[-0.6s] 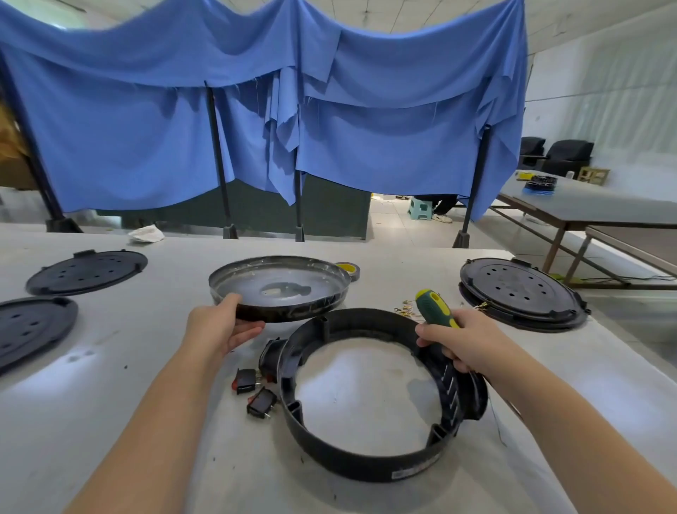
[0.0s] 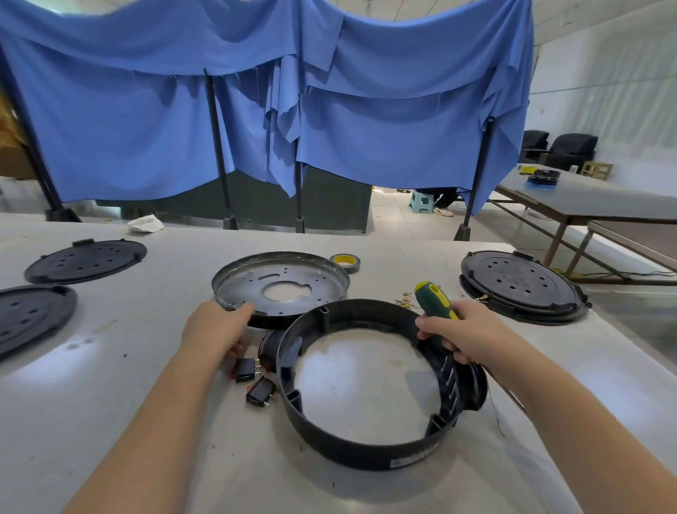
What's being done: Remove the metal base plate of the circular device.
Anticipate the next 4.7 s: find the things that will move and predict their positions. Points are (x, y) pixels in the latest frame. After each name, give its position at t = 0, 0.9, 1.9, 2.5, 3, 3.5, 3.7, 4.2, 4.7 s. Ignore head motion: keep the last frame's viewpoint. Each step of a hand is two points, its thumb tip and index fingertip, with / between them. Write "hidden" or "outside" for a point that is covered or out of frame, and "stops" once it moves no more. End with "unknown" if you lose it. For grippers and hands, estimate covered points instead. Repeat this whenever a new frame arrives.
black plastic ring housing: (370, 382) (373, 387) (387, 339) (386, 331) (395, 354) (399, 379) (400, 379) (393, 378) (383, 390)
green and yellow screwdriver: (440, 307) (440, 316) (470, 276) (501, 245) (482, 303) (477, 316) (490, 308) (476, 326) (467, 333)
left hand: (247, 310)/(243, 330) (420, 337)/(384, 342) (444, 353)/(417, 366) (429, 314)/(425, 324) (477, 391)/(455, 393) (457, 384)/(447, 388) (371, 322)/(361, 303) (322, 340)/(308, 341) (316, 340)/(293, 347)
right hand: (415, 321)/(418, 322) (414, 330)/(417, 329) (435, 291)/(445, 292) (462, 253)/(468, 258) (456, 324)/(467, 320) (456, 339)/(465, 333) (466, 330)/(487, 327) (465, 350)/(482, 346) (451, 355)/(469, 354)

